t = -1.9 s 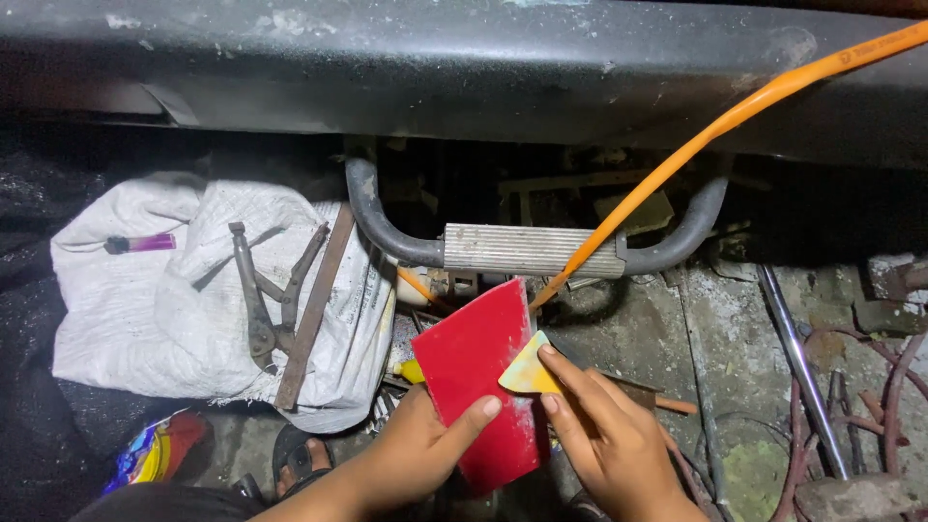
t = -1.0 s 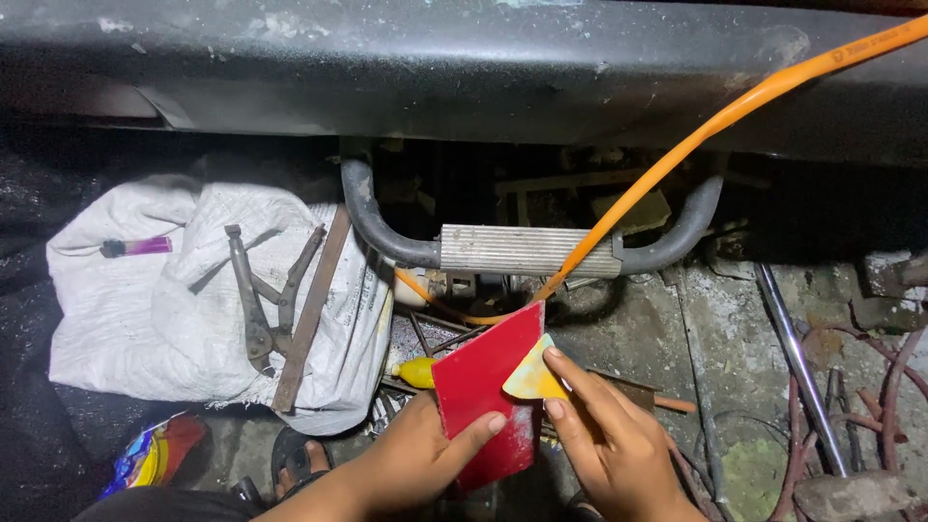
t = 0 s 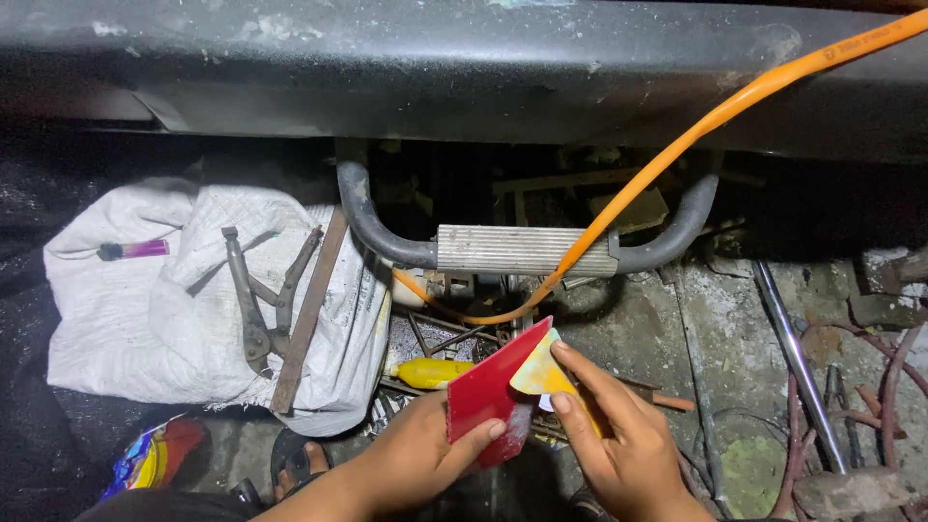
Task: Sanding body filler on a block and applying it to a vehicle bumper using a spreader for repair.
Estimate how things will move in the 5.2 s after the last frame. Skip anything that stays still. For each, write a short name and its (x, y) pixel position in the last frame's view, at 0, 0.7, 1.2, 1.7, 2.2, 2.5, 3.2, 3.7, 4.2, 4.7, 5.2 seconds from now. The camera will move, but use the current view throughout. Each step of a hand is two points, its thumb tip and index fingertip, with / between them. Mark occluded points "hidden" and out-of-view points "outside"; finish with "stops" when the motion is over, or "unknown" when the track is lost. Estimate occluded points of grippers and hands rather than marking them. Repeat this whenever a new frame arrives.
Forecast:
red rectangular plastic sheet: (496, 394) (465, 375) (412, 334) (451, 371) (455, 374) (458, 375) (454, 351) (449, 357) (479, 385) (466, 394) (455, 380)
yellow putty spreader: (547, 373) (551, 366) (506, 387) (509, 386) (507, 384) (508, 384) (529, 373) (511, 378) (532, 373) (531, 374) (528, 392)
left hand: (500, 425)/(498, 409) (462, 369)/(474, 388) (426, 350)/(447, 340) (469, 393)/(482, 386) (472, 398)/(482, 392) (474, 398)/(482, 390) (453, 354)/(470, 356) (452, 365)/(473, 365) (483, 396)/(501, 393) (459, 372)/(479, 369) (450, 360)/(465, 381)
right hand: (563, 401)/(562, 348) (567, 400)/(562, 342) (527, 415)/(517, 368) (525, 412)/(519, 366) (521, 412)/(515, 366) (520, 412)/(514, 366) (548, 404)/(540, 353) (531, 403)/(522, 357) (541, 398)/(537, 347) (540, 389)/(540, 417) (537, 404)/(530, 422)

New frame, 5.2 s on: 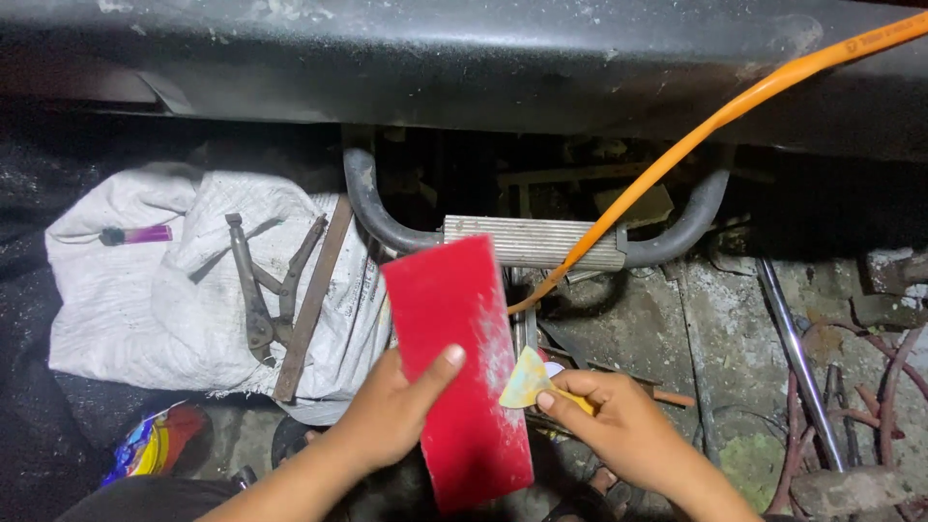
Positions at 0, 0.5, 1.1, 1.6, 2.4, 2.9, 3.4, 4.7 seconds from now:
red rectangular plastic sheet: (460, 370) (493, 407) (486, 401) (475, 387) (478, 382) (463, 374) (440, 346) (486, 346)
yellow putty spreader: (532, 384) (529, 387) (529, 391) (556, 367) (517, 374) (495, 410) (557, 329) (561, 347)
left hand: (456, 350)/(470, 372) (498, 397)/(509, 408) (494, 385)/(499, 382) (482, 372)/(485, 362) (476, 360)/(496, 370) (445, 327)/(470, 364) (403, 304)/(430, 294) (411, 315)/(399, 262)
right hand: (542, 397)/(534, 414) (531, 399)/(560, 427) (536, 407)/(554, 429) (562, 384)/(578, 406) (538, 407)/(530, 358) (523, 425)/(497, 400) (585, 363)/(570, 319) (537, 381)/(527, 358)

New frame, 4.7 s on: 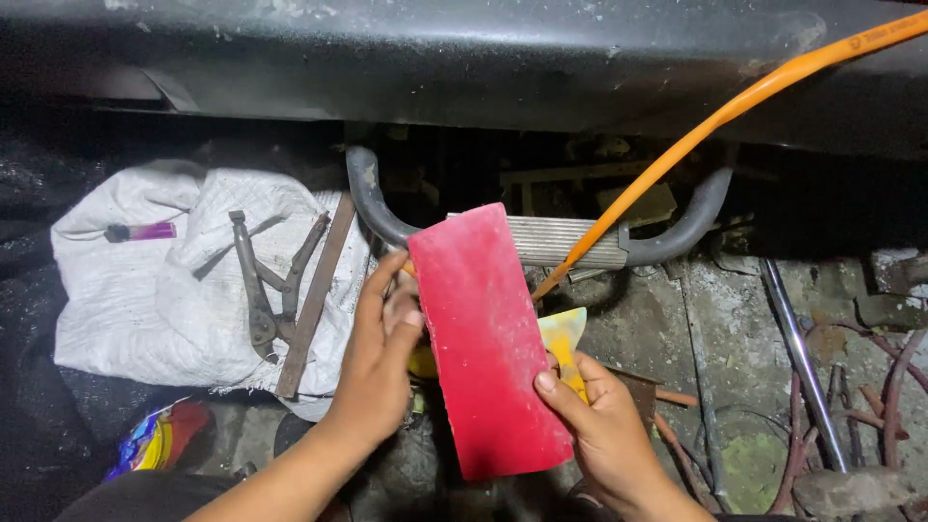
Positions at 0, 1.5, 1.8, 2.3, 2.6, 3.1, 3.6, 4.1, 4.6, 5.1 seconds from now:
red rectangular plastic sheet: (489, 342) (464, 357) (487, 398) (489, 379) (440, 325) (498, 407) (440, 332) (492, 364) (455, 367) (460, 345)
yellow putty spreader: (564, 344) (511, 357) (512, 355) (564, 340) (535, 357) (549, 343) (508, 353) (555, 334) (502, 347) (564, 312)
left hand: (414, 311)/(402, 258) (481, 376)/(496, 365) (502, 421)/(516, 387) (499, 392)/(509, 384) (445, 335)/(459, 332) (508, 425)/(502, 436) (454, 336)/(472, 337) (499, 389)/(492, 364) (459, 368)/(482, 315) (457, 370)/(463, 361)
right hand: (540, 377)/(529, 354) (532, 390)/(517, 349) (529, 390)/(517, 348) (583, 362)/(571, 371) (549, 372)/(540, 379) (560, 361)/(554, 374) (531, 387)/(512, 347) (571, 352)/(550, 347) (514, 359)/(500, 362) (586, 337)/(570, 311)

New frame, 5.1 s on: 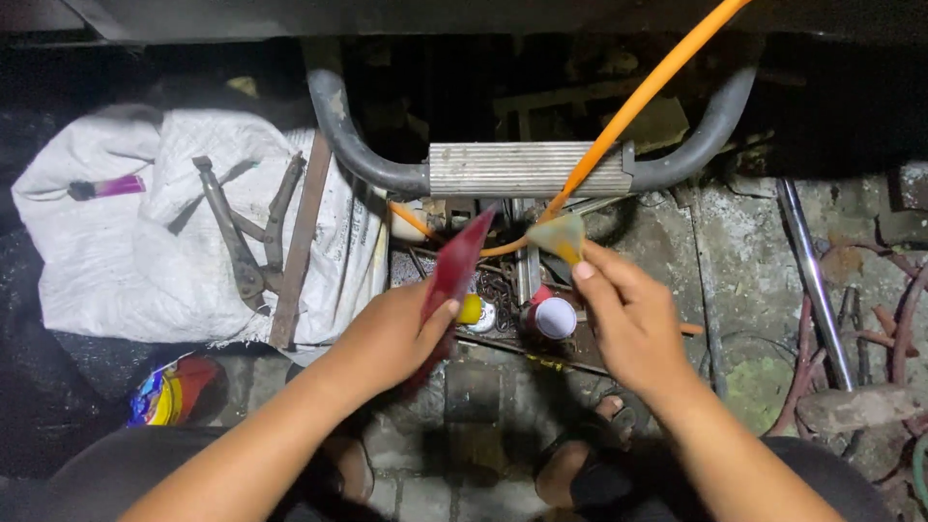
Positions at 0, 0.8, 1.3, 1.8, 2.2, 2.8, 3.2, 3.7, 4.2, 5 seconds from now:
red rectangular plastic sheet: (452, 283) (473, 279) (457, 290) (420, 299) (465, 270) (393, 222) (474, 297) (459, 301) (400, 227) (463, 308)
yellow putty spreader: (563, 241) (499, 277) (523, 237) (508, 264) (516, 252) (485, 271) (508, 292) (539, 239) (518, 286) (530, 244)
left hand: (450, 308)/(458, 298) (432, 322)/(477, 248) (458, 297)/(458, 302) (448, 284)/(455, 241) (428, 309)/(455, 262) (419, 248)/(419, 235) (461, 306)/(484, 262) (469, 302)/(472, 301) (440, 250)/(417, 241) (473, 297)/(481, 292)
right hand: (586, 265)/(569, 239) (512, 287)/(492, 282) (549, 266)/(532, 230) (523, 279)/(515, 267) (539, 271)/(519, 251) (525, 308)/(494, 274) (511, 300)/(497, 282) (559, 270)/(541, 231) (540, 305)/(525, 289) (556, 270)/(541, 243)

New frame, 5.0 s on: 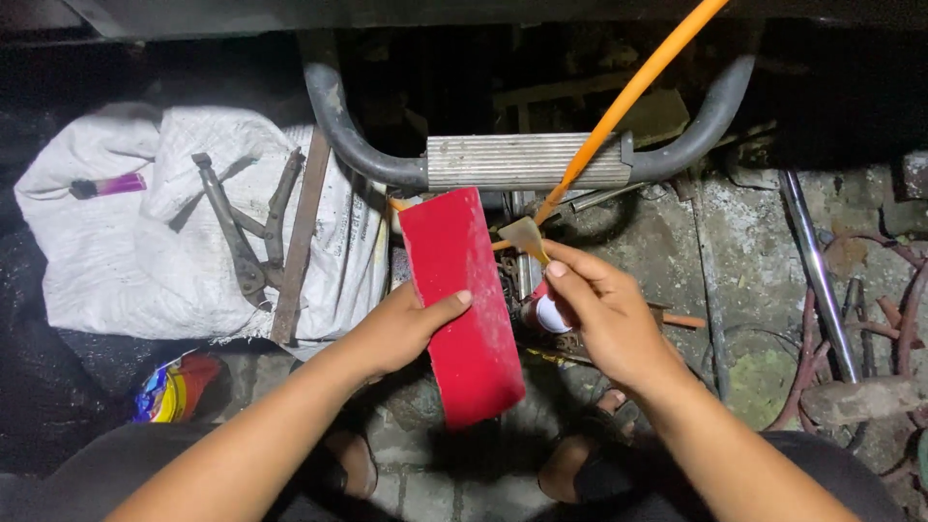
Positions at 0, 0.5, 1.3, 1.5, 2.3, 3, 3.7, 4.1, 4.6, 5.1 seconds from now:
red rectangular plastic sheet: (463, 306) (393, 224) (448, 299) (461, 322) (424, 309) (449, 282) (484, 321) (442, 284) (371, 215) (410, 246)
yellow putty spreader: (528, 241) (556, 227) (495, 302) (506, 278) (489, 278) (483, 260) (492, 256) (531, 242) (511, 271) (509, 281)
left hand: (472, 294)/(480, 289) (411, 237)/(412, 222) (468, 301)/(470, 274) (485, 323)/(490, 300) (448, 288)/(462, 252) (459, 304)/(458, 302) (464, 317)/(490, 275) (458, 283)/(461, 280) (389, 229)/(387, 205) (429, 263)/(432, 241)
right hand: (554, 267)/(539, 240) (586, 254)/(567, 235) (515, 301)/(513, 303) (531, 285)/(535, 288) (513, 288)/(496, 278) (509, 298)/(491, 266) (516, 300)/(486, 280) (558, 271)/(538, 236) (547, 304)/(524, 280) (534, 291)/(527, 280)

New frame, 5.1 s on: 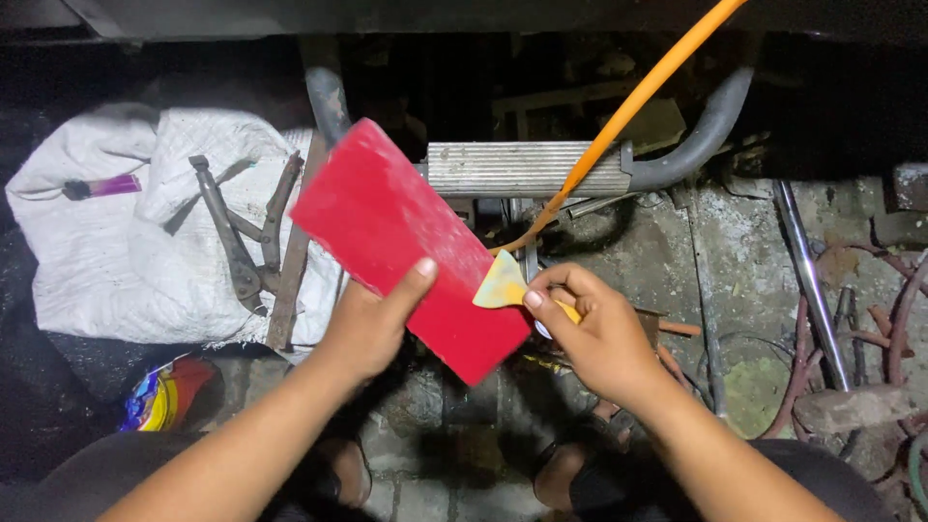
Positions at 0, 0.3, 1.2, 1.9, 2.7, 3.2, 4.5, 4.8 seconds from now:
red rectangular plastic sheet: (410, 251) (477, 335) (457, 281) (418, 246) (429, 268) (435, 278) (442, 286) (444, 290)
yellow putty spreader: (509, 287) (513, 276) (560, 282) (541, 272) (487, 295) stops
left hand: (429, 268)/(432, 246) (490, 345)/(497, 326) (387, 243)/(404, 201) (428, 254)/(439, 256) (454, 288)/(469, 290) (453, 303)/(475, 296) (458, 315)/(471, 332) (461, 318)/(466, 338)
right hand: (534, 297)/(528, 286) (541, 285)/(534, 284) (511, 332)/(555, 334) (545, 290)/(550, 255) (509, 324)/(484, 297) (509, 330)/(491, 294) stops

